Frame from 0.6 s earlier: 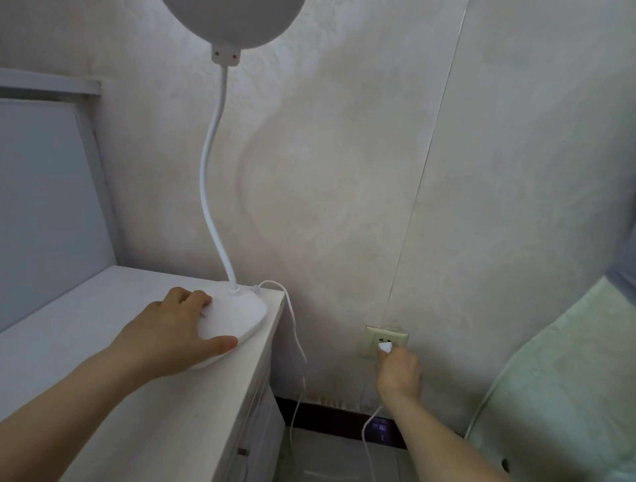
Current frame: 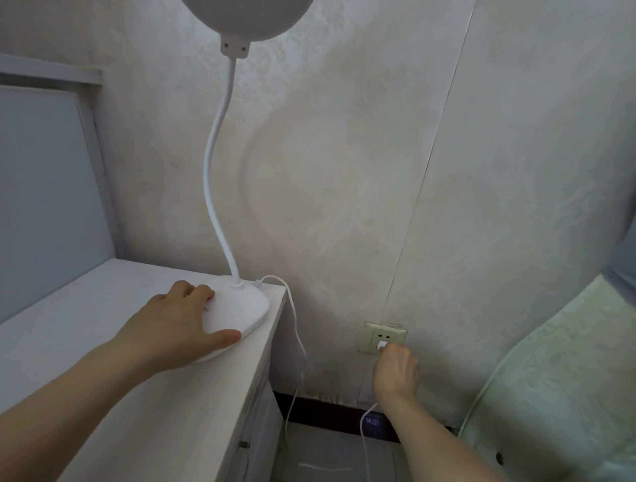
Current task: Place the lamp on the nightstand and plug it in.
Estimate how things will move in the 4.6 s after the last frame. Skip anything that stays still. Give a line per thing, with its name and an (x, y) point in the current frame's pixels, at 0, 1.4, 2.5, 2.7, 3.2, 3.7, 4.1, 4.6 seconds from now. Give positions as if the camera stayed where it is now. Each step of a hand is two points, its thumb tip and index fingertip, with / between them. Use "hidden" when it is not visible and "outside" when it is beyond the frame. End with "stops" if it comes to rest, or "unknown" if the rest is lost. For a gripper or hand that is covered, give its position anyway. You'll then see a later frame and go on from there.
right hand: (394, 360)/(385, 358) (392, 353)/(387, 357) (385, 350)/(384, 356) (386, 349)/(384, 357) (385, 343)/(384, 351) (381, 344)/(389, 349) (384, 340)/(389, 345) (347, 317)/(342, 307)

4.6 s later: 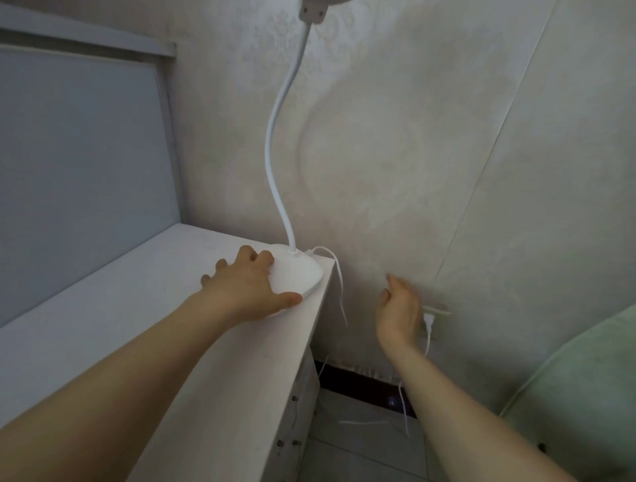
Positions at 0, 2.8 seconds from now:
right hand: (394, 293)/(388, 283) (293, 298)/(266, 271)

